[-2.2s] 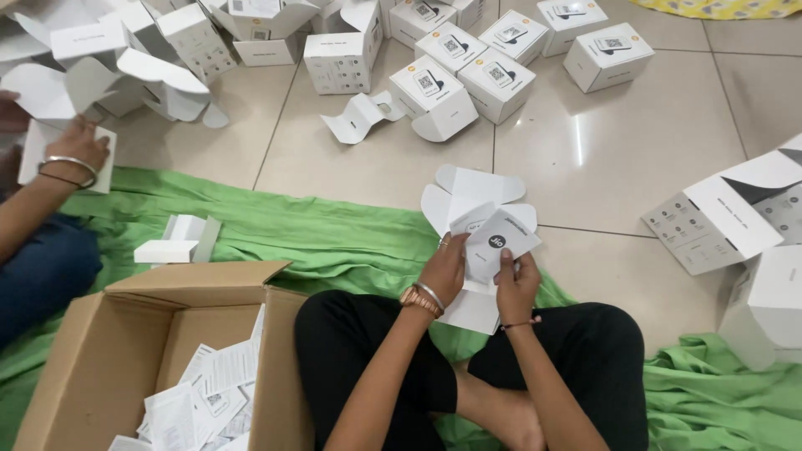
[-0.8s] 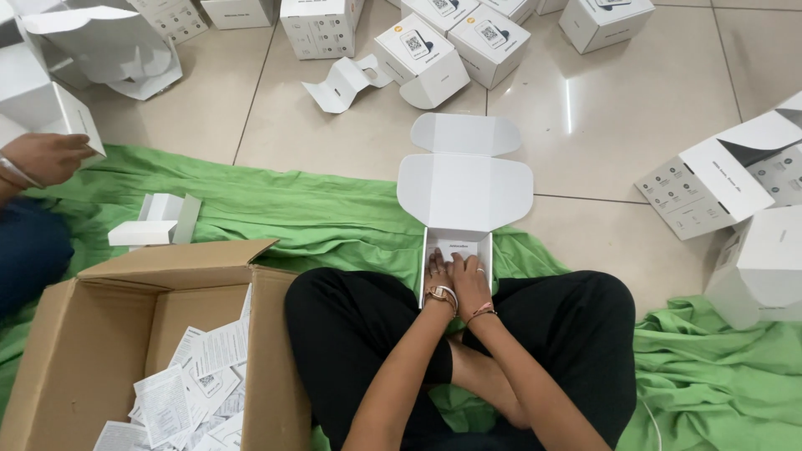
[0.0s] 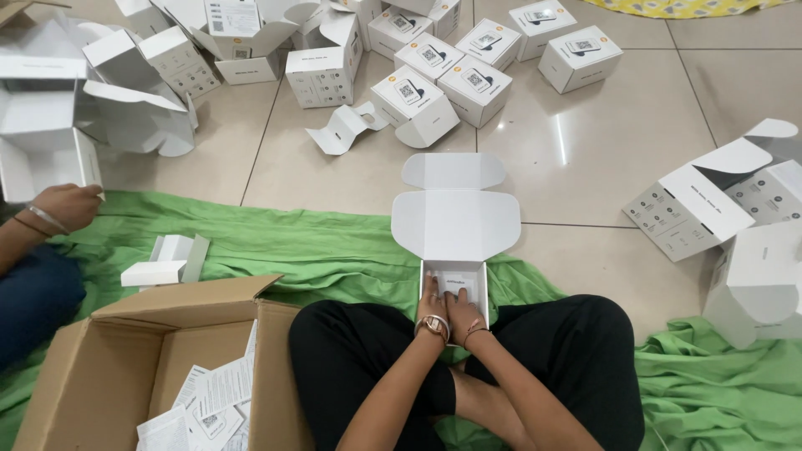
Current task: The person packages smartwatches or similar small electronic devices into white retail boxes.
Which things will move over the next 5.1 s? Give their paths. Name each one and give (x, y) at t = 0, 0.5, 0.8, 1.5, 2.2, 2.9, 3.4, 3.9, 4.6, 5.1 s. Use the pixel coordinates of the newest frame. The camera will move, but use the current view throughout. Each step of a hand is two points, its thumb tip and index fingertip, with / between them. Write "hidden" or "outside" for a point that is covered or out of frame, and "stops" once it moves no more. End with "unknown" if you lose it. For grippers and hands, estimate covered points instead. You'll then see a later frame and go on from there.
white retail box: (452, 291) (449, 286) (459, 289) (459, 289) (459, 289) (459, 289) (442, 299) (451, 304) (433, 305) (455, 289)
small folded white cardboard insert: hidden outside outside outside outside (483, 273) (442, 285) (445, 296) (438, 295) hidden
left hand: (444, 328)/(444, 303) (471, 311)/(474, 277) (646, 405)/(633, 359) outside outside (462, 291)/(458, 269) (407, 299)/(415, 285) (431, 309)/(418, 304) (446, 311)/(420, 289) (616, 381)/(622, 336)
right hand: (447, 325)/(448, 296) (475, 310)/(479, 277) (628, 418)/(664, 418) outside outside (501, 264)/(523, 223) (453, 278)/(465, 267) (454, 281)/(457, 270) (467, 312)/(473, 299) outside

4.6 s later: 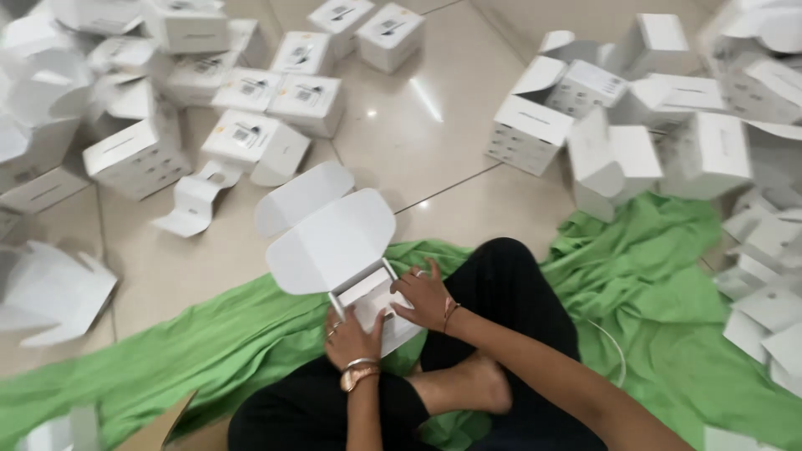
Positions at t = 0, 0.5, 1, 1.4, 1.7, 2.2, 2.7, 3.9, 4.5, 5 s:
white retail box: (376, 308) (389, 291) stops
white cardboard insert with notches: hidden hidden hidden hidden hidden outside outside (488, 356) (365, 292) (366, 281)
left hand: (384, 312)/(351, 305) (538, 301)/(525, 261) outside outside outside outside outside (482, 401)/(434, 331) (364, 335)/(319, 283) (367, 316)/(325, 266)
right hand: (402, 303)/(401, 289) outside outside outside outside outside outside unknown

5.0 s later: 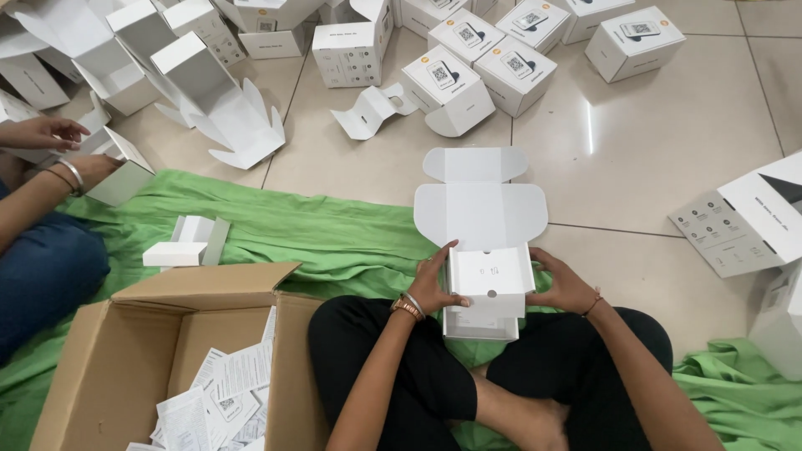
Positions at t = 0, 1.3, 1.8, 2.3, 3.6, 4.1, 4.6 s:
white cardboard insert with notches: (487, 278) (485, 287) (485, 292) (486, 290) (488, 289) stops
left hand: (471, 310)/(456, 242) (476, 310)/(460, 258) (472, 312)/(462, 258) (471, 311)/(461, 257) (475, 311)/(456, 253) (474, 313)/(459, 252) (474, 304)/(465, 258)
right hand: (521, 301)/(521, 249) (514, 317)/(506, 249) (511, 317)/(508, 250) (512, 319)/(527, 262) (519, 318)/(524, 260) (516, 317)/(525, 262) (518, 322)/(532, 270)

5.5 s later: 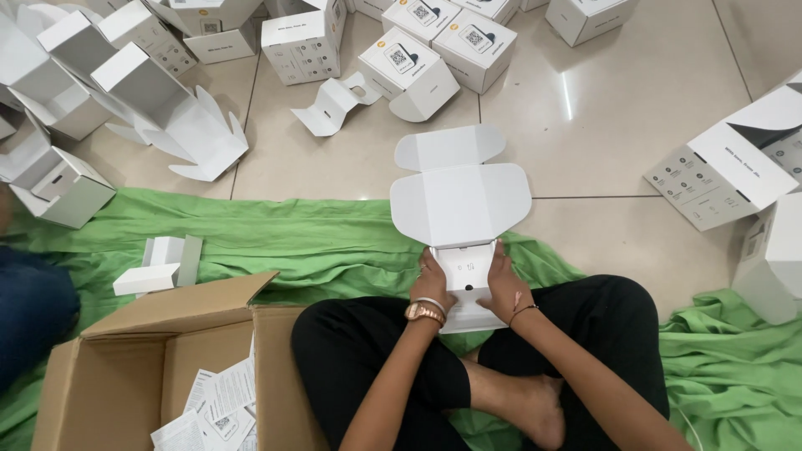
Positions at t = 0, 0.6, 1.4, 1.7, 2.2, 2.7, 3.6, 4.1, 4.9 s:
white retail box: (469, 288) (472, 288) (472, 299) (471, 296) (471, 288) (466, 299) (464, 254) (464, 254) (461, 265)
left hand: (455, 300)/(427, 249) (451, 262)/(411, 245) (436, 300)/(434, 297) (436, 300)/(435, 299) (444, 302)/(437, 296) (378, 254)/(391, 249) (414, 257)/(423, 261) (425, 274)/(416, 257) (438, 290)/(414, 253)
right hand: (478, 302)/(503, 242) (475, 273)/(518, 229) (506, 297)/(507, 290) (505, 299)/(504, 295) (506, 307)/(505, 305) (542, 263)/(515, 249) (520, 252)/(501, 252) (497, 267)/(501, 272) (491, 273)/(497, 250)

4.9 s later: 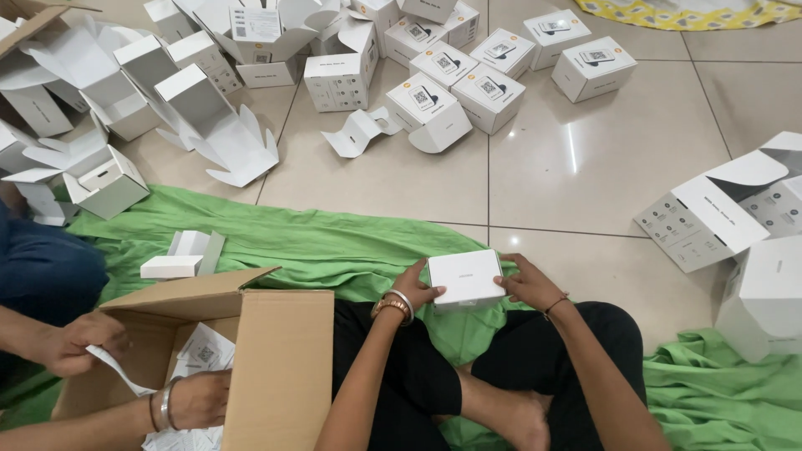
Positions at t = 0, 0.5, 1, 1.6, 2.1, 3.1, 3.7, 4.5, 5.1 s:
white retail box: (466, 279) (482, 319) (570, 127) (611, 114) stops
white retail box: (425, 110) (425, 110) (425, 110) (425, 110) (428, 101) (472, 211) (473, 213) (468, 217) (466, 190)
left hand: (445, 294)/(425, 260) (451, 356)/(438, 290) (539, 217)/(528, 168) (456, 184)/(425, 160) (445, 129)/(412, 134) (436, 207)/(432, 225) (443, 213)/(436, 215) (448, 225)/(438, 183) (453, 230)/(455, 213)
right hand: (495, 281)/(501, 263) (501, 363)/(503, 300) (526, 221)/(540, 177) (541, 284)/(553, 242) (541, 288)/(555, 248) (503, 203)/(502, 230) (501, 206)/(500, 222) (489, 191)/(486, 182) (486, 203)/(486, 187)

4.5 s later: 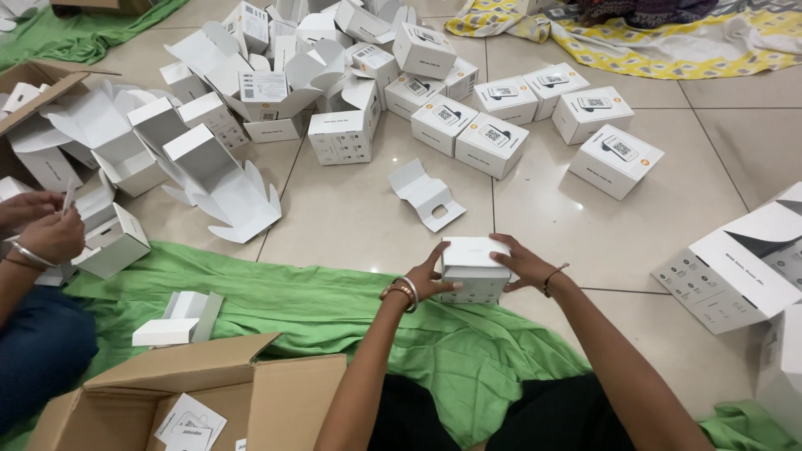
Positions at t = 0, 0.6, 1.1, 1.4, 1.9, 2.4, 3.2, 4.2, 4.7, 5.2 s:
white retail box: (474, 269) (470, 239) (437, 162) (444, 168) (444, 168) (444, 168) (444, 168) (444, 168) hidden hidden
white retail box: (727, 282) (727, 282) (727, 282) (720, 268) (596, 277) (476, 350) (494, 337) (459, 378) (425, 333) (425, 333)
left hand: (453, 279)/(441, 236) (459, 284)/(460, 266) (479, 203)/(476, 171) (468, 278)/(462, 252) (473, 342)/(456, 311) (438, 370)/(418, 343) (442, 363)/(422, 331) (403, 415)/(380, 391) outside outside
right hand: (495, 245)/(491, 234) (493, 257)/(492, 240) (504, 216)/(502, 179) (662, 260)/(714, 220) (576, 317)/(598, 261) (451, 397)/(447, 345) (467, 410)/(457, 369) (400, 441)/(404, 428) outside outside

